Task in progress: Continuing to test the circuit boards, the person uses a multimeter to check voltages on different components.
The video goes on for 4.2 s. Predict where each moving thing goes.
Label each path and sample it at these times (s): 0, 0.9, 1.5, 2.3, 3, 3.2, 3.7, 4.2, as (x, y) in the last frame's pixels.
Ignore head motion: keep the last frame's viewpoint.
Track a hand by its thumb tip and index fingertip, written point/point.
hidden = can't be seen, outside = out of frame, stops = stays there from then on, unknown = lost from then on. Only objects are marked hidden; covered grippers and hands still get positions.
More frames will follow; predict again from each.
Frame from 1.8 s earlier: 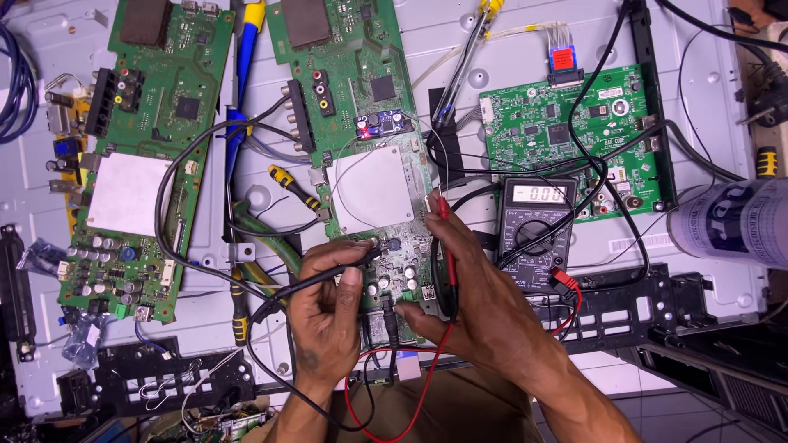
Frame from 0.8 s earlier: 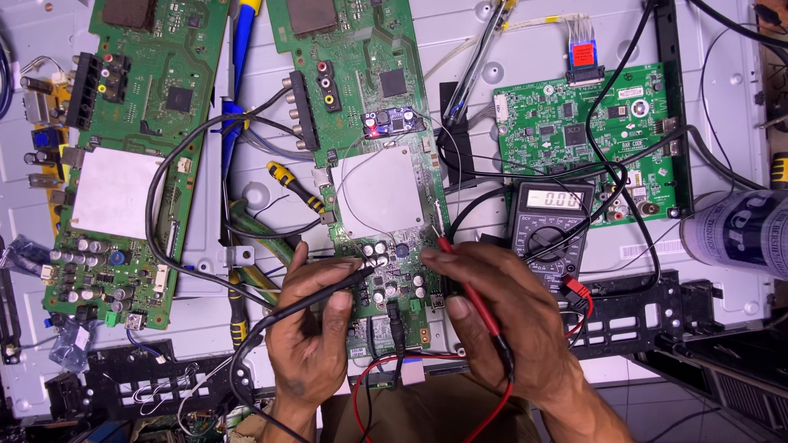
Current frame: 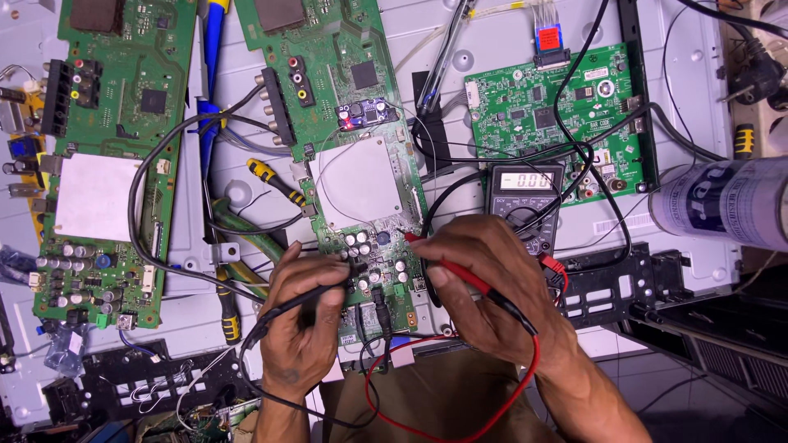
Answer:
red multimeter probe: (465, 276) (426, 248) (416, 245) (418, 246) (418, 249) (418, 248) (419, 245) (426, 219)
black multimeter probe: (310, 294) (355, 323) (357, 320) (359, 318) stops
left hand: (334, 289)/(343, 279) (390, 312)/(394, 310) (389, 310)/(395, 308) (388, 310)/(396, 307) (388, 307)/(396, 306) stops
right hand: (439, 273)/(418, 247) (409, 255)/(410, 257) (404, 250)/(401, 251) (405, 255)/(400, 253) (407, 254)/(403, 257) (408, 256)/(407, 258) (410, 254)/(409, 256) (407, 226)/(402, 219)

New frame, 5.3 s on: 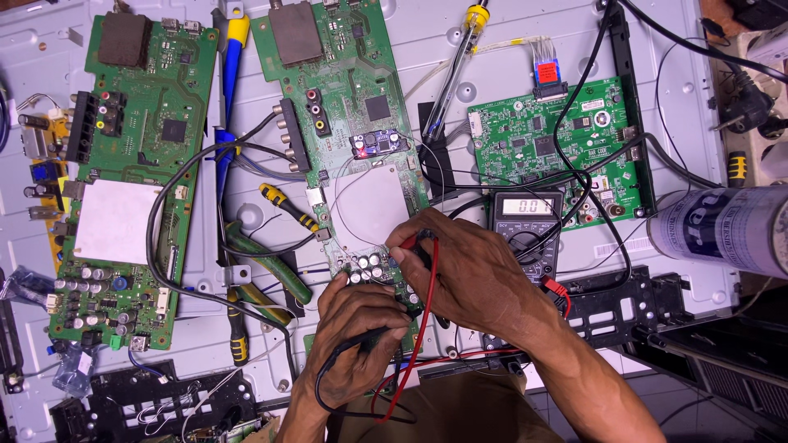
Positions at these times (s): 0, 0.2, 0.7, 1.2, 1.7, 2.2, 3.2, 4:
red multimeter probe: (412, 240) (413, 239) (415, 240) (414, 242) (437, 257) (445, 278) (500, 325) (470, 303)
black multimeter probe: (364, 336) (367, 334) (369, 334) (367, 336) (366, 335) (366, 336) (312, 341) (365, 316)
left hand: (398, 326)/(404, 327) (398, 326)/(404, 326) (400, 326)/(404, 325) (401, 326)/(405, 325) (402, 327)/(404, 325) (402, 328)/(404, 328) (318, 351)/(325, 331) (377, 316)/(392, 300)
right hand: (400, 253)/(402, 246) (401, 251)/(404, 245) (403, 251)/(406, 248) (404, 254)/(404, 252) (421, 267)/(414, 254) (425, 282)/(415, 271) (471, 316)/(463, 306) (456, 303)/(437, 280)

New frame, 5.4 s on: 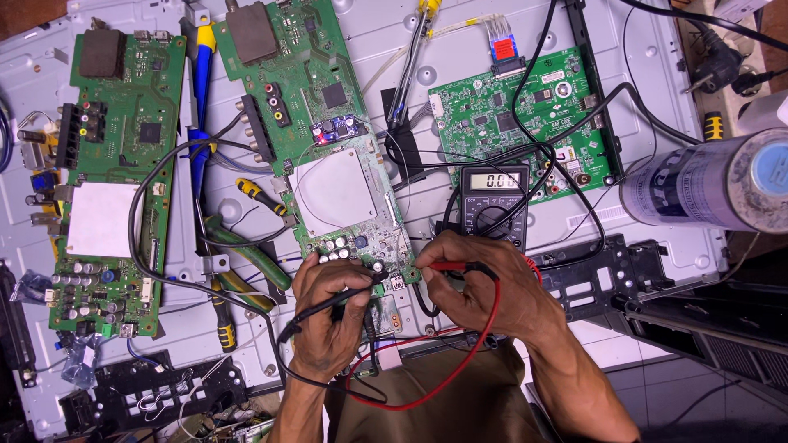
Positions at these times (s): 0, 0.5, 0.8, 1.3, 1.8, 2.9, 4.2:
right hand: (434, 271)/(440, 272) (427, 267)/(441, 267) (429, 272)/(421, 263) (424, 267)/(416, 260) (425, 265)/(417, 263) (423, 271)/(461, 287) (419, 274)/(415, 273)

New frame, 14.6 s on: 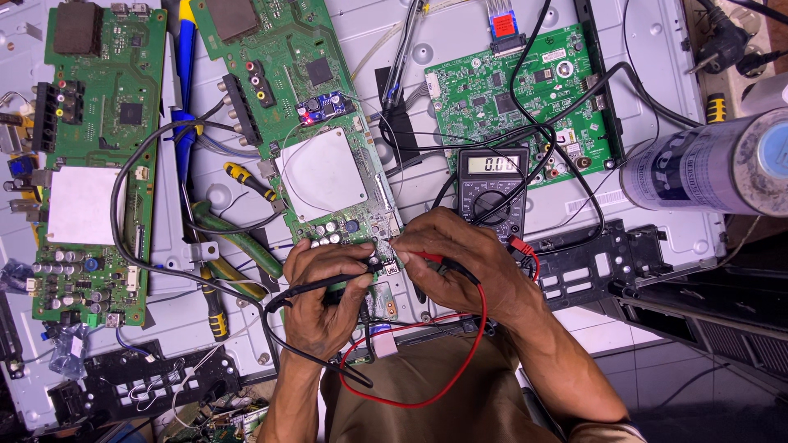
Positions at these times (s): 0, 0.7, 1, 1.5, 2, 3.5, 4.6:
red multimeter probe: (432, 257) (430, 257) (431, 257) (434, 259) (436, 257) (420, 238) (374, 208)
black multimeter probe: (324, 283) (324, 282) (326, 282) (326, 283) (328, 292) (332, 291) (335, 296)
right hand: (406, 253)/(394, 255) (400, 254)/(389, 254) (409, 254)/(395, 244) (411, 253)/(398, 244) (410, 253)/(397, 242) (393, 245)/(384, 222) (356, 218)/(355, 204)

